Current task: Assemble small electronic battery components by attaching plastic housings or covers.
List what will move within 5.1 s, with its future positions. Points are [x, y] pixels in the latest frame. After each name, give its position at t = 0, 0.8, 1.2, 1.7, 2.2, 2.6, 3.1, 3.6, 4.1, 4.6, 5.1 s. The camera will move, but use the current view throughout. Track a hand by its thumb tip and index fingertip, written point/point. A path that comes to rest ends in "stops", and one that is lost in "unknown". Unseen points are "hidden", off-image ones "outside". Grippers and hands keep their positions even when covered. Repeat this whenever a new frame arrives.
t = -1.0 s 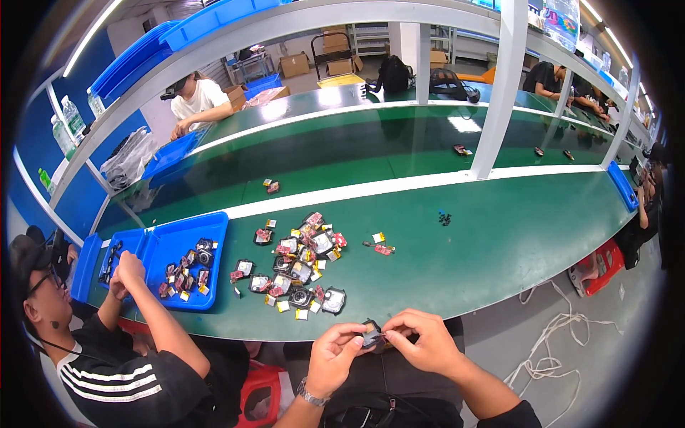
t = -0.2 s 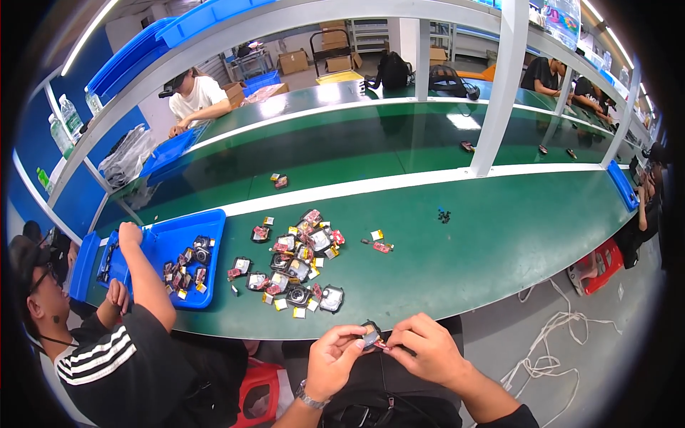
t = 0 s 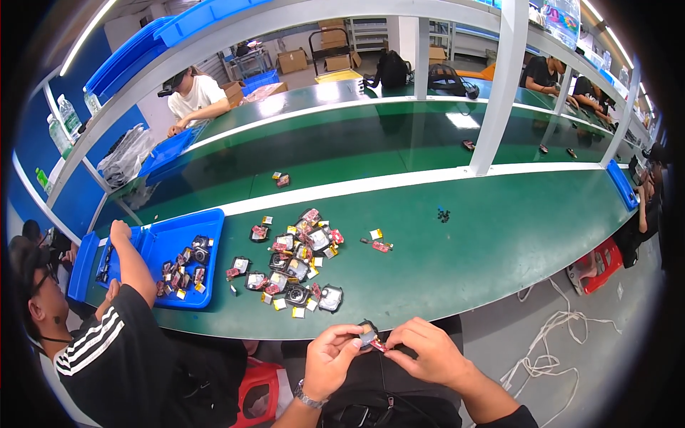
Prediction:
black plastic housing with red circuit board and battery: [368, 337] [370, 338] [373, 341] [374, 340] [374, 343] [371, 356] [372, 364] [374, 354] [376, 359] [372, 353] [370, 354]
right hand: [387, 357]/[389, 345] [387, 357]/[384, 345] [392, 341]/[387, 332] [397, 341]/[392, 333] [394, 356]/[390, 344] [391, 350]/[386, 336] [382, 342]/[376, 330] [392, 353]/[390, 341] [390, 352]/[387, 345] [387, 355]/[388, 351] [386, 352]/[390, 345]

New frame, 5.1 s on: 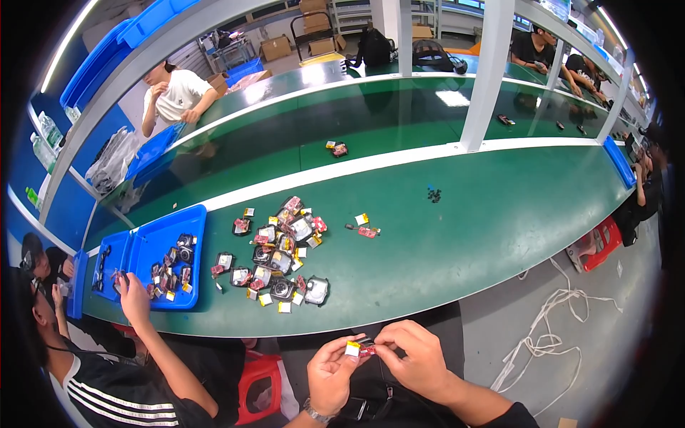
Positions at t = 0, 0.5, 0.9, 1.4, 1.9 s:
black plastic housing with red circuit board and battery: [363, 347] [359, 343] [360, 338] [357, 335] [357, 333]

